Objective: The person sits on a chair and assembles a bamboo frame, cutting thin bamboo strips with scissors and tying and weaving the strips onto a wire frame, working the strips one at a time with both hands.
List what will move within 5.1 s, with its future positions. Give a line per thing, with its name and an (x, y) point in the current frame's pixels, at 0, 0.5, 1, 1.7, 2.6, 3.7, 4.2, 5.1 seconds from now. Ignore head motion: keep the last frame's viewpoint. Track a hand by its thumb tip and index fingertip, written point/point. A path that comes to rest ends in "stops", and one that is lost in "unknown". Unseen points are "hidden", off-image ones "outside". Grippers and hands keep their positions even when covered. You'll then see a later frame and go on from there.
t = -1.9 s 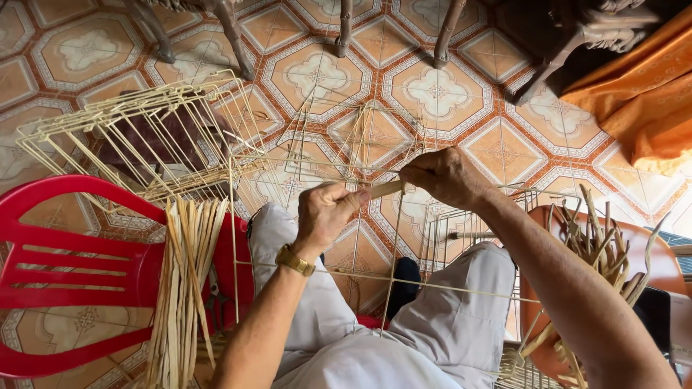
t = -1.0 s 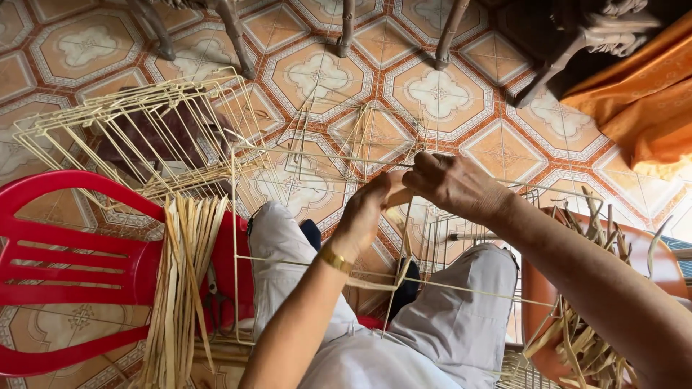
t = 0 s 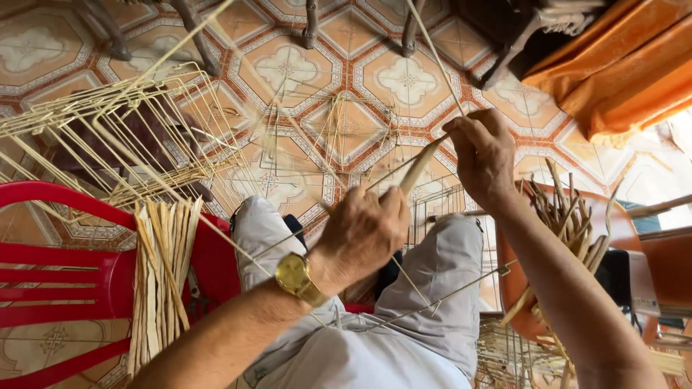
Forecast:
cream rectangular wire frame: (368, 192) (378, 190) (398, 169) (349, 177) (358, 203) (367, 201) (366, 207) (377, 203)
flat pale bamboo strip: (409, 182) (418, 226) (420, 221) (426, 145) (386, 268) (432, 151) (413, 270) (375, 201)
left hand: (400, 208)/(389, 204) (416, 239)/(420, 219) (449, 157)/(444, 128) (437, 148)/(426, 161) (383, 247)/(375, 248) (427, 173)/(429, 177) (395, 254)/(396, 257) (398, 220)/(383, 225)
right hand: (449, 127)/(447, 124) (462, 167)/(463, 166) (483, 158)/(498, 150) (426, 184)/(449, 188) (426, 218)/(435, 215) (426, 216)/(434, 212) (421, 224)/(430, 219) (424, 221)/(431, 216)

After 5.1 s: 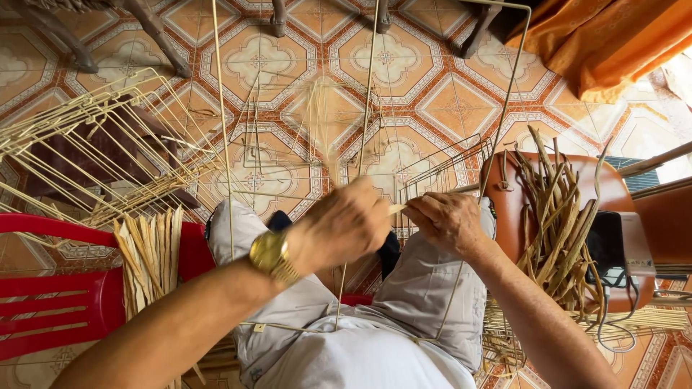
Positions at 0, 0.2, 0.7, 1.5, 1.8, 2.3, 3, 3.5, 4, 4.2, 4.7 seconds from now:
flat pale bamboo strip: (351, 200) (320, 232) (384, 202) (381, 154) (371, 141) (335, 243) (371, 175) (349, 183) (358, 218) (360, 198) (360, 199)
left hand: (375, 217)/(361, 224) (350, 244)/(338, 243) (375, 181)/(378, 185) (392, 174)/(389, 169) (376, 176)/(370, 185) (332, 254)/(323, 260) (360, 203)/(361, 194) (355, 221)/(342, 222) (346, 285)/(336, 244) (342, 239)/(332, 223) (365, 186)/(354, 171)
right hand: (405, 213)/(412, 207) (394, 219)/(394, 199) (381, 208)/(407, 212) (386, 212)/(398, 213) (395, 211)/(393, 207) (391, 209)/(389, 204) (375, 212)/(382, 206) (379, 208)/(378, 197) (367, 206)/(385, 209) (367, 201)/(385, 206) (365, 208)/(368, 201)

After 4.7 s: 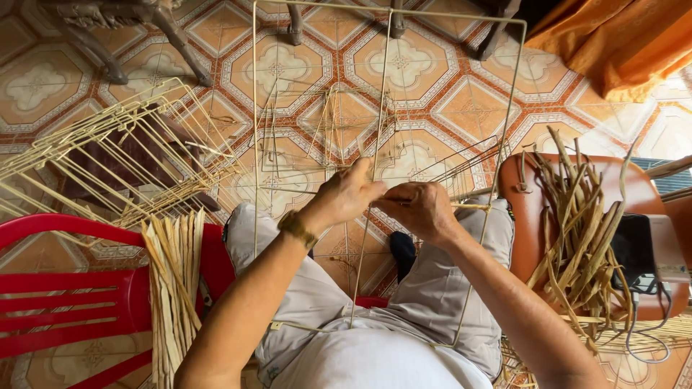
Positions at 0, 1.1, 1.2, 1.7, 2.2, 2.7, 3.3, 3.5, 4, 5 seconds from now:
cream rectangular wire frame: (371, 197) (361, 198) (353, 200) (364, 205) (373, 213) (378, 213) (376, 210) stops
flat pale bamboo strip: (376, 197) (337, 226) (331, 229) (339, 240) (329, 232) (350, 204) (353, 164) (353, 160) (358, 168) (365, 167)
left hand: (382, 183)/(370, 169) (342, 219)/(346, 224) (333, 224)/(341, 227) (333, 234)/(342, 237) (329, 229)/(334, 233) (354, 248)/(353, 254) (366, 177)/(358, 191) (363, 165)/(366, 180) (379, 196)/(356, 206) (365, 192)/(370, 197)
right hand: (382, 205)/(385, 199) (405, 208)/(401, 184) (411, 209)/(411, 176) (384, 203)/(378, 197) (382, 220)/(379, 212) (377, 216)/(394, 217) (375, 217)/(388, 215) (381, 217)/(383, 212) (375, 218)/(382, 215) (377, 216)/(387, 200)

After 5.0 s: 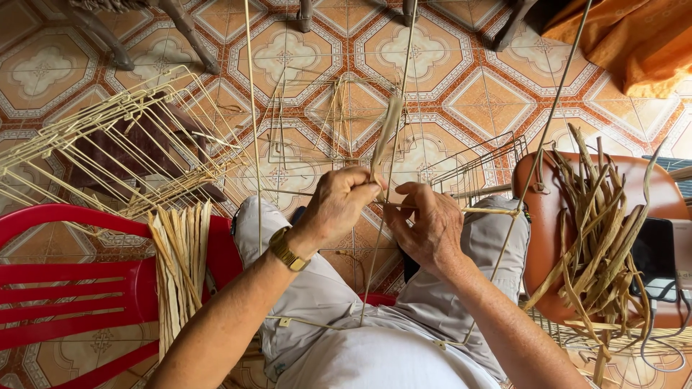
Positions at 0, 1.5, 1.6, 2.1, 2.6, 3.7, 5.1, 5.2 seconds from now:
flat pale bamboo strip: (377, 160) (364, 154) (356, 155) (352, 157) (357, 154) (360, 210) (346, 194) (343, 191)
left hand: (376, 185)/(381, 190) (370, 172)/(368, 165) (369, 165)/(367, 169) (364, 178)/(365, 174) (366, 183)/(361, 173) (353, 215)/(358, 218) (325, 191)/(334, 175) (336, 181)/(328, 169)
right hand: (388, 210)/(398, 193) (372, 204)/(389, 207) (372, 205)/(388, 207) (370, 206)/(383, 205) (373, 197)/(378, 199) (383, 210)/(380, 199) (352, 201)/(366, 201) (354, 195)/(365, 199)

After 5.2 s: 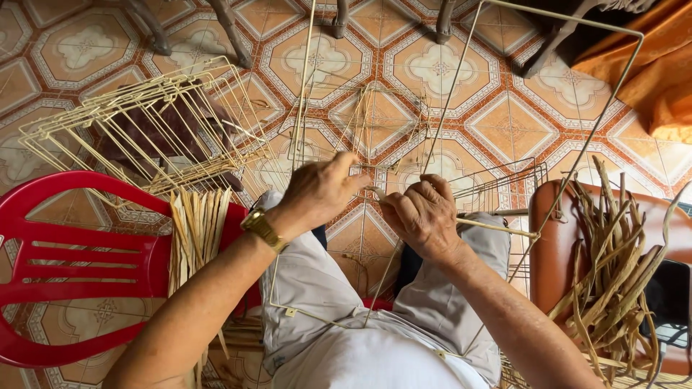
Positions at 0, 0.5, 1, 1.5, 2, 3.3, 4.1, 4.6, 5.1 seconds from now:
cream rectangular wire frame: (416, 205) (419, 204) (428, 208) (423, 207) (423, 207) (419, 205) (405, 205) (414, 202) (408, 190)
flat pale bamboo strip: (373, 192) (376, 168) (370, 202) (381, 195) (376, 190) (366, 195) (353, 182) (355, 182) (396, 186)
left hand: (365, 182)/(359, 169) (382, 165)/(383, 159) (350, 204)/(361, 199) (385, 191)/(373, 192) (373, 187)/(364, 179) (359, 206)/(343, 210) (341, 192)/(343, 189) (359, 185)/(352, 179) (355, 178)/(347, 176)
right hand: (382, 198)/(394, 203) (388, 203)/(400, 189) (390, 202)/(409, 207) (382, 202)/(407, 211) (385, 201)/(401, 207) (369, 201)/(378, 196) (357, 200)/(368, 196) (363, 191)/(383, 197) (605, 242)/(607, 248)

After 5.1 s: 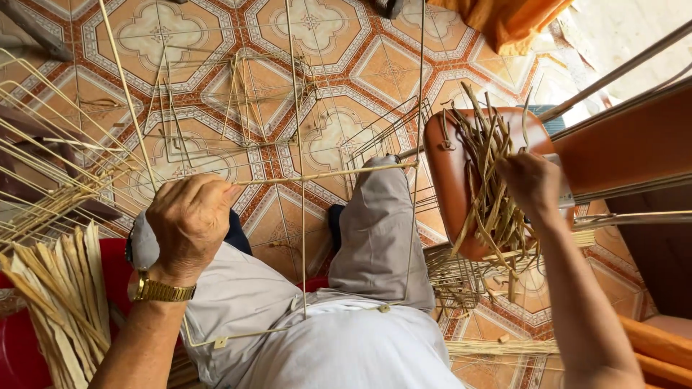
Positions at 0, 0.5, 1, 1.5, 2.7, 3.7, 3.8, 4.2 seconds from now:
cream rectangular wire frame: (301, 178) (305, 176) (302, 185) (305, 183) (312, 186) stops
flat pale bamboo strip: (287, 179) (292, 178) (283, 187) (296, 185) (303, 188) stops
tan tapered bamboo strip: hidden (488, 201) (371, 211) (300, 223) (235, 198) (248, 187) (243, 199) (241, 198)
left hand: (237, 186)/(226, 187) (243, 189)/(233, 187) (242, 189)/(239, 192) (240, 194)/(242, 192) (223, 195)/(217, 200) (243, 206)/(241, 213) (243, 219)/(240, 226) (244, 219)/(241, 213)
right hand: (493, 162)/(496, 167) (481, 193)/(484, 199) (370, 206)/(366, 200) (261, 195)/(261, 190) (264, 187)/(253, 175) (254, 188)/(251, 179) (253, 190)/(251, 182) (254, 199)/(263, 191)

